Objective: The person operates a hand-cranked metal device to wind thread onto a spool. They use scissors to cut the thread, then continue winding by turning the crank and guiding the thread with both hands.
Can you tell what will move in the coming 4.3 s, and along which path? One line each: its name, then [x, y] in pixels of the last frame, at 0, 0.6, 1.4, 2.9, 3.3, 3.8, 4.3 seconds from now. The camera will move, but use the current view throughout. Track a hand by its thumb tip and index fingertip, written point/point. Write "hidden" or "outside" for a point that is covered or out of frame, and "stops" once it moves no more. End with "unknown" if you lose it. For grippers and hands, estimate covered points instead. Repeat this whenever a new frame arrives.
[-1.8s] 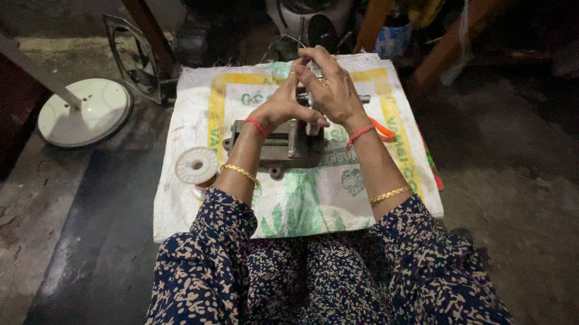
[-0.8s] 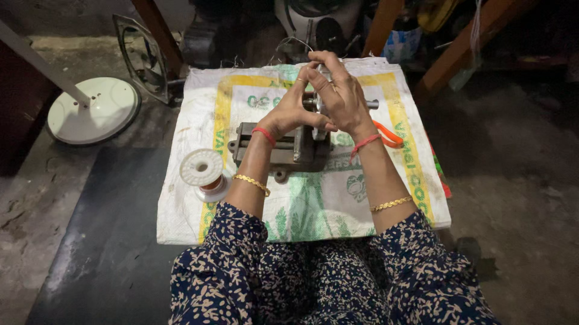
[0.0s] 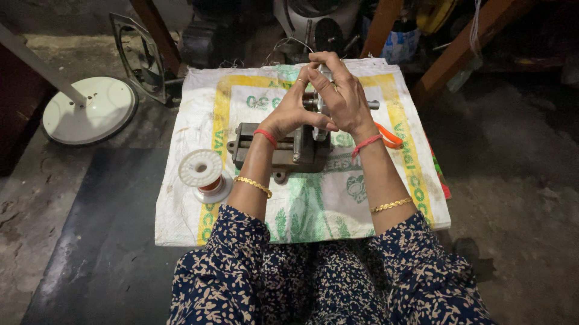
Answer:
left hand: [329, 128]/[320, 58] [330, 126]/[317, 59] [331, 127]/[319, 58] [331, 127]/[319, 59] [329, 128]/[319, 60] [330, 128]/[319, 60] [328, 90]/[319, 51]
right hand: [313, 72]/[313, 58] [313, 72]/[313, 57] [313, 70]/[312, 59] [313, 71]/[312, 58] [313, 71]/[312, 60] [314, 72]/[313, 60] [322, 73]/[325, 43]

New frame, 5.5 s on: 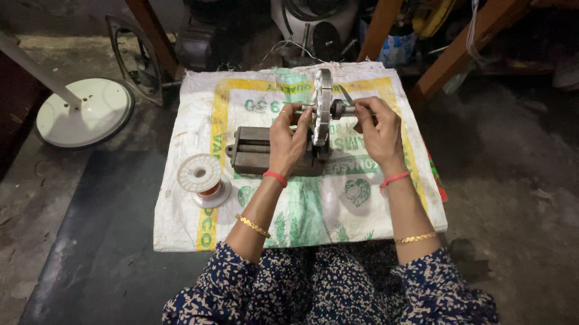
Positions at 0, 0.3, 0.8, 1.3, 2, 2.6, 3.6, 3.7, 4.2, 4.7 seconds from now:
orange-handled scissors: [347, 97] [347, 97] [347, 97] [347, 97] [347, 97] [347, 97] [347, 97] [347, 97] [354, 104] [360, 110]
slotted metal wheel on shaft: [323, 108] [318, 109] [327, 107] [324, 102] [318, 104] [317, 102] [310, 106] [309, 100] [325, 99] [325, 97]
left hand: [308, 110]/[304, 109] [294, 117]/[293, 119] [278, 144]/[264, 127] [277, 153]/[258, 137] [289, 167]/[255, 138] [290, 164]/[254, 137] [284, 122]/[270, 102] [297, 99]/[287, 78] [332, 67]/[324, 55] [330, 71]/[327, 59]
right hand: [357, 106]/[354, 106] [348, 106]/[352, 109] [339, 134]/[331, 119] [337, 128]/[325, 116] [330, 127]/[323, 112] [329, 125]/[321, 110] [302, 81]/[298, 58] [302, 79]/[300, 53] [350, 88]/[345, 72] [371, 115]/[371, 108]

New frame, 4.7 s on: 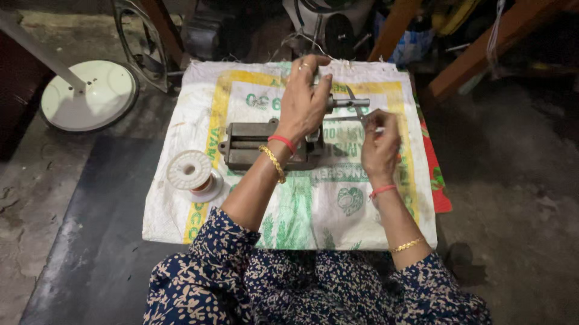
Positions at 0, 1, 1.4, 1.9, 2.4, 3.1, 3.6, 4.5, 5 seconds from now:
orange-handled scissors: [359, 116] [368, 142] [368, 158] [362, 131] [347, 124] [343, 119] [344, 116] [338, 116] [331, 114]
right hand: [370, 122]/[370, 115] [370, 153]/[379, 135] [363, 163]/[362, 164] [358, 121]/[355, 133] [338, 117]/[344, 131] [335, 111]/[338, 123] [336, 109]/[338, 122] [332, 81]/[326, 91] [329, 86]/[321, 91]

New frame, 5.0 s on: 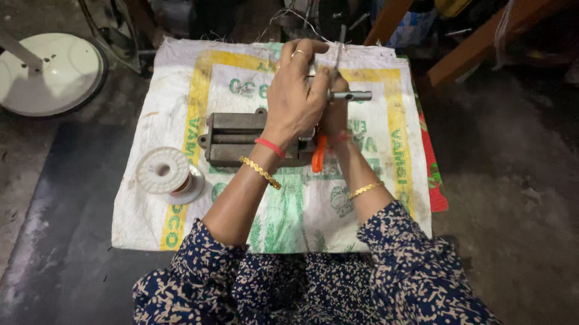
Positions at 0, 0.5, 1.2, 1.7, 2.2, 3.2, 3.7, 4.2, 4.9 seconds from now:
orange-handled scissors: [327, 108] [327, 107] [327, 108] [328, 107] [371, 104] [390, 162] stops
white spool of copper wire: [169, 175] [169, 175] [169, 175] [169, 175] [169, 175] [169, 175] [216, 181] [271, 188] [286, 180]
slotted metal wheel on shaft: [316, 94] [317, 92] [318, 91] [319, 91] [313, 100] [310, 96] [311, 106] stops
left hand: [325, 69]/[324, 48] [327, 68]/[324, 47] [327, 69]/[325, 46] [327, 71]/[325, 48] [289, 93]/[268, 54] [317, 129]/[299, 91] [222, 175]/[167, 136] [276, 193]/[263, 147] [272, 181]/[257, 145]
right hand: [326, 76]/[316, 81] [322, 69]/[314, 76] [320, 69]/[313, 75] [317, 70]/[311, 74] [372, 63]/[365, 68] [357, 101]/[360, 85] [346, 159]/[365, 141] [317, 197]/[324, 163] [282, 233]/[271, 193]

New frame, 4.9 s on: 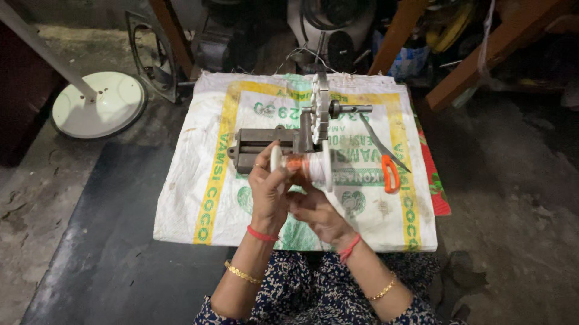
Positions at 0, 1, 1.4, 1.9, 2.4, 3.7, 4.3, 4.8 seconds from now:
white spool of copper wire: [301, 166] [220, 181] [211, 179] [198, 176] stops
left hand: [290, 168]/[278, 142] [222, 183]/[218, 156] [236, 169]/[213, 134] [265, 140]/[274, 136] [303, 159]/[283, 122] [303, 116]/[309, 114] [256, 123]/[234, 86] [274, 113]/[273, 118]
right hand: [298, 213]/[288, 185] [430, 128]/[423, 135] [425, 104]/[424, 110] [401, 109]/[403, 116] [346, 119]/[353, 123] [353, 99]/[357, 102] [365, 106]/[371, 111] [370, 104]/[376, 110]

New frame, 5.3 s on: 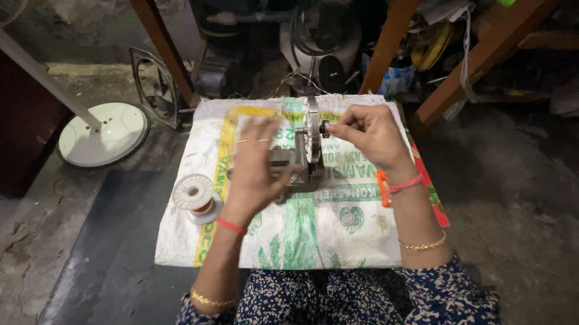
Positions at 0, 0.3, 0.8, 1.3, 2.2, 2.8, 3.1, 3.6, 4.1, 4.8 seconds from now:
left hand: [291, 165]/[276, 122] [314, 140]/[314, 138] [307, 159]/[302, 162] [304, 161]/[302, 164] [352, 170]/[352, 168] [350, 178]/[352, 167] [350, 178]/[351, 174] [350, 179]/[351, 177] [350, 178]/[349, 175] [344, 164]/[344, 164]
right hand: [331, 129]/[337, 133] [320, 131]/[325, 136] [331, 164]/[332, 163] [346, 151]/[348, 153] [349, 146]/[348, 149] [350, 150]/[350, 156] [351, 151]/[349, 155] [352, 151]/[351, 156] [350, 151]/[350, 155] [359, 134]/[353, 139]

